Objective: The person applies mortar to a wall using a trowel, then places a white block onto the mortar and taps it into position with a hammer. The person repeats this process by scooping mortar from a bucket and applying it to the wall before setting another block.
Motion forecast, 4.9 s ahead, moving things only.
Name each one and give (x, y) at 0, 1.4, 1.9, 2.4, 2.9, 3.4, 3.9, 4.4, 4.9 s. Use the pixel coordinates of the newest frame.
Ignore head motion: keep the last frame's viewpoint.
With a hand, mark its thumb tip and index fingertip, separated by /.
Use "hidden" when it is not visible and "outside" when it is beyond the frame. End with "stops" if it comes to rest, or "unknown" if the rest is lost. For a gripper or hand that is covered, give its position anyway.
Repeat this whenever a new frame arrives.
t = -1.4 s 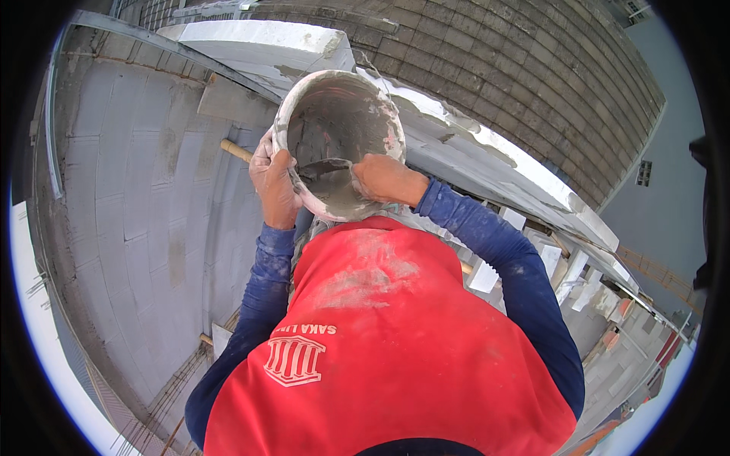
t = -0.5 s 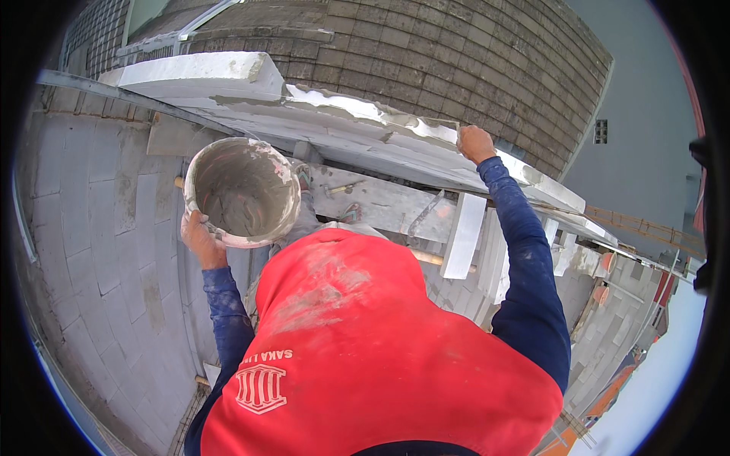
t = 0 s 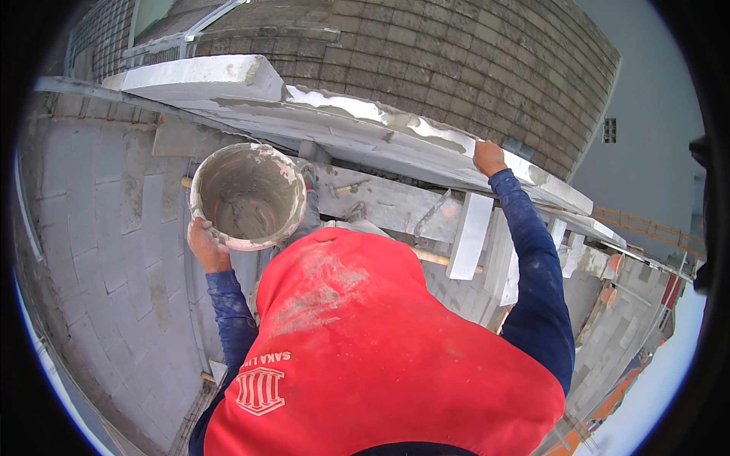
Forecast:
wooden-handled masonry trowel: (476, 144) (454, 168) (425, 151) (373, 141) (351, 142) (429, 161) (461, 173) (449, 186) (380, 148)
left hand: (202, 220)/(201, 223) (199, 206)/(197, 208) (196, 214)/(194, 217) (198, 218)/(196, 220) (192, 210)/(189, 213) (198, 201)/(194, 203) (201, 211)/(198, 213) stops
right hand: (478, 149)/(480, 150) (451, 171)/(445, 181) (426, 161)/(415, 164) (377, 151)/(367, 158) (343, 151)/(348, 163) (427, 168)/(421, 177) (461, 178)/(452, 185) (446, 194)/(435, 199) (376, 172)/(382, 171)

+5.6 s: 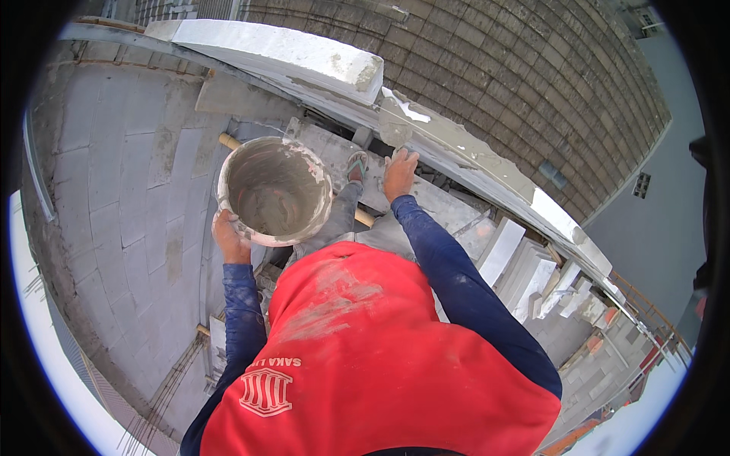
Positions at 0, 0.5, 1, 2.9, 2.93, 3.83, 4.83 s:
mortar-stained pink bucket: (275, 190) (279, 174) (284, 167) (265, 190) (263, 191) (273, 191) (272, 190)
wooden-handled masonry trowel: (397, 136) (426, 157) (400, 138) (417, 150) (415, 151) (497, 122) (426, 99)
left hand: (229, 212)/(227, 215) (233, 194)/(233, 188) (234, 186)/(235, 178) (236, 209)/(235, 209) (235, 212)/(234, 212) (246, 214)/(248, 217) (251, 213)/(254, 214)
right hand: (389, 159)/(400, 153) (411, 184)/(422, 174) (389, 172)/(400, 162) (398, 173)/(409, 169) (396, 172)/(407, 168) (506, 150)/(511, 141) (442, 121)/(448, 115)

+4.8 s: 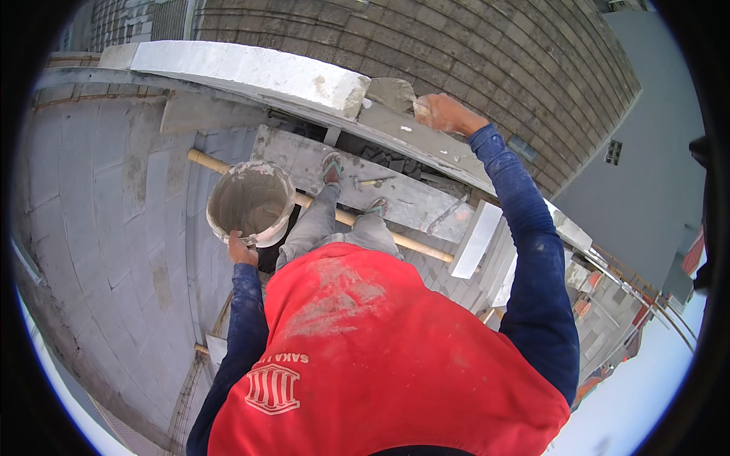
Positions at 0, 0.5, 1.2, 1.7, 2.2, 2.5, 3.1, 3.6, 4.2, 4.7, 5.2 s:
mortar-stained pink bucket: (251, 203) (264, 183) (284, 194) (311, 204) (328, 211) (316, 202) (296, 203) (298, 201) (294, 215) (282, 220) (251, 213)
wooden-handled masonry trowel: (401, 98) (380, 102) (384, 143) (303, 208) (361, 253) (458, 235) (468, 197) (422, 194) (293, 190) (294, 254) (354, 200)
left hand: (233, 230)/(236, 230) (238, 214)/(239, 213) (251, 221)/(251, 219) (270, 223)/(268, 227) (281, 226)/(280, 229) (271, 222)/(269, 213) (251, 226)/(249, 220) (258, 221)/(255, 219) (255, 237)/(254, 233) (242, 249)/(241, 244) (219, 246)/(219, 244)
right hand: (419, 120)/(424, 112) (400, 133)/(403, 131) (396, 187)/(402, 171) (326, 219)/(326, 214) (392, 274)/(385, 270) (459, 257)/(449, 255) (447, 211)/(455, 212) (411, 216)/(407, 211) (326, 207)/(325, 200) (323, 271)/(327, 265) (365, 224)/(359, 229)

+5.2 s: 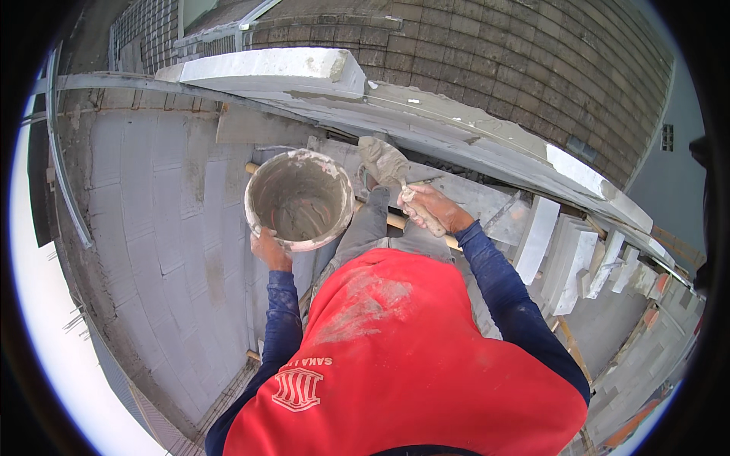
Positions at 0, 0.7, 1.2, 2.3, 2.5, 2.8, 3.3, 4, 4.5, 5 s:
mortar-stained pink bucket: (299, 199) (283, 243) (294, 226) (293, 230) (293, 228) (293, 225) (307, 203) (303, 201) (302, 193) (304, 186)
wooden-handled masonry trowel: (392, 173) (343, 139) (354, 144) (348, 141) (365, 127) (350, 133) (379, 143) (392, 122) (373, 81) (350, 54)
left hand: (266, 229)/(266, 227) (254, 269)/(260, 271) (271, 258)/(270, 256) (267, 258)/(268, 257) (268, 258)/(269, 255) (269, 253)/(270, 252) (282, 232)/(283, 233) (281, 226)/(279, 223) (279, 222)/(276, 218) (281, 212)/(279, 208)
right hand: (405, 196)/(400, 204) (328, 156)/(331, 155) (331, 167)/(333, 166) (327, 159)/(333, 159) (332, 139)/(339, 141) (321, 155)/(328, 153) (370, 164)/(370, 170) (410, 147)/(410, 155) (367, 111)/(381, 109) (369, 119)/(368, 108)

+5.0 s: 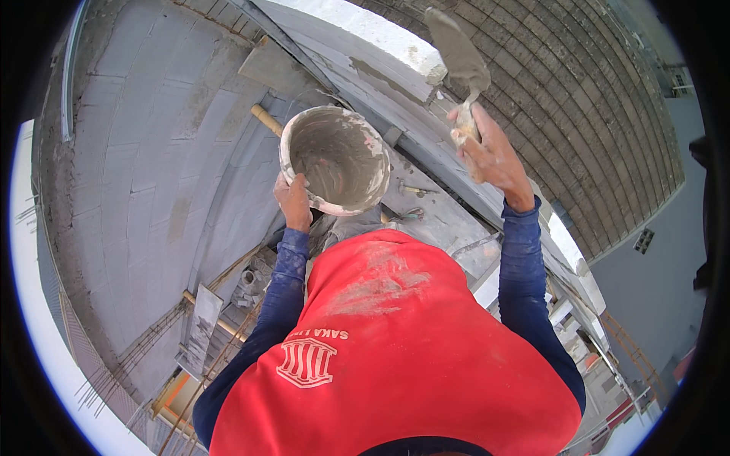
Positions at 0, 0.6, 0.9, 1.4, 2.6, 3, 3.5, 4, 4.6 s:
mortar-stained pink bucket: (334, 160) (354, 156) (348, 159) (316, 166) (297, 200) (298, 198) (298, 203) (300, 193) (313, 184)
wooden-handled masonry trowel: (465, 71) (358, 161) (338, 185) (492, 130) (466, 61) (485, 100) (466, 113) (500, 137) (486, 217)
left hand: (301, 176)/(300, 171) (304, 178)/(303, 176) (297, 179)/(298, 171) (268, 193)/(266, 180) (265, 226)/(269, 228) (269, 221)/(271, 222) (269, 224)/(271, 225) (272, 216)/(273, 217) (277, 196)/(277, 198)
right hand: (454, 137)/(452, 125) (377, 174)/(379, 170) (373, 196)/(367, 183) (513, 163)/(511, 140) (509, 74)/(502, 55) (509, 116)/(510, 109) (478, 117)/(480, 130) (510, 141)/(512, 156) (487, 238)/(480, 246)

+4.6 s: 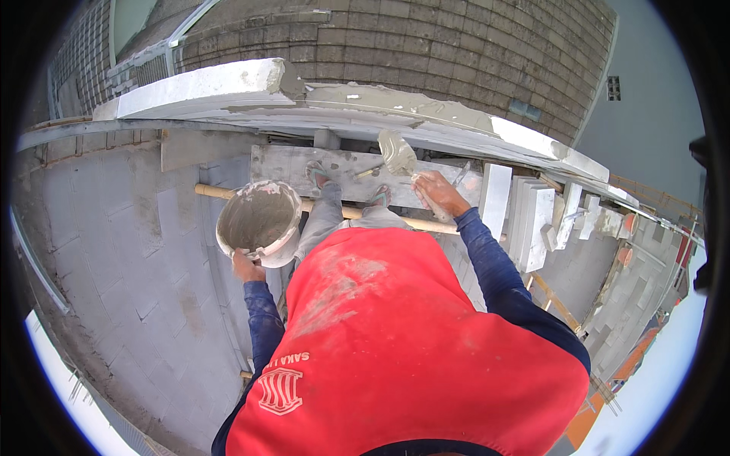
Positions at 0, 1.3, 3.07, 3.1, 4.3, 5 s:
mortar-stained pink bucket: (260, 222) (265, 198) (371, 197) (370, 197) (373, 201) (416, 200)
wooden-handled masonry trowel: (404, 161) (464, 151) (490, 154) (489, 151) (449, 196) (424, 203)
left hand: (239, 248)/(241, 250) (227, 234)/(230, 235) (338, 206)/(339, 203) (337, 207)/(338, 203) (338, 208)/(340, 206) (391, 200)/(392, 193)
right hand: (416, 177)/(415, 188) (455, 167)/(456, 173) (489, 171)/(491, 179) (490, 167)/(493, 176) (446, 212)/(440, 223) (455, 241)/(454, 245)

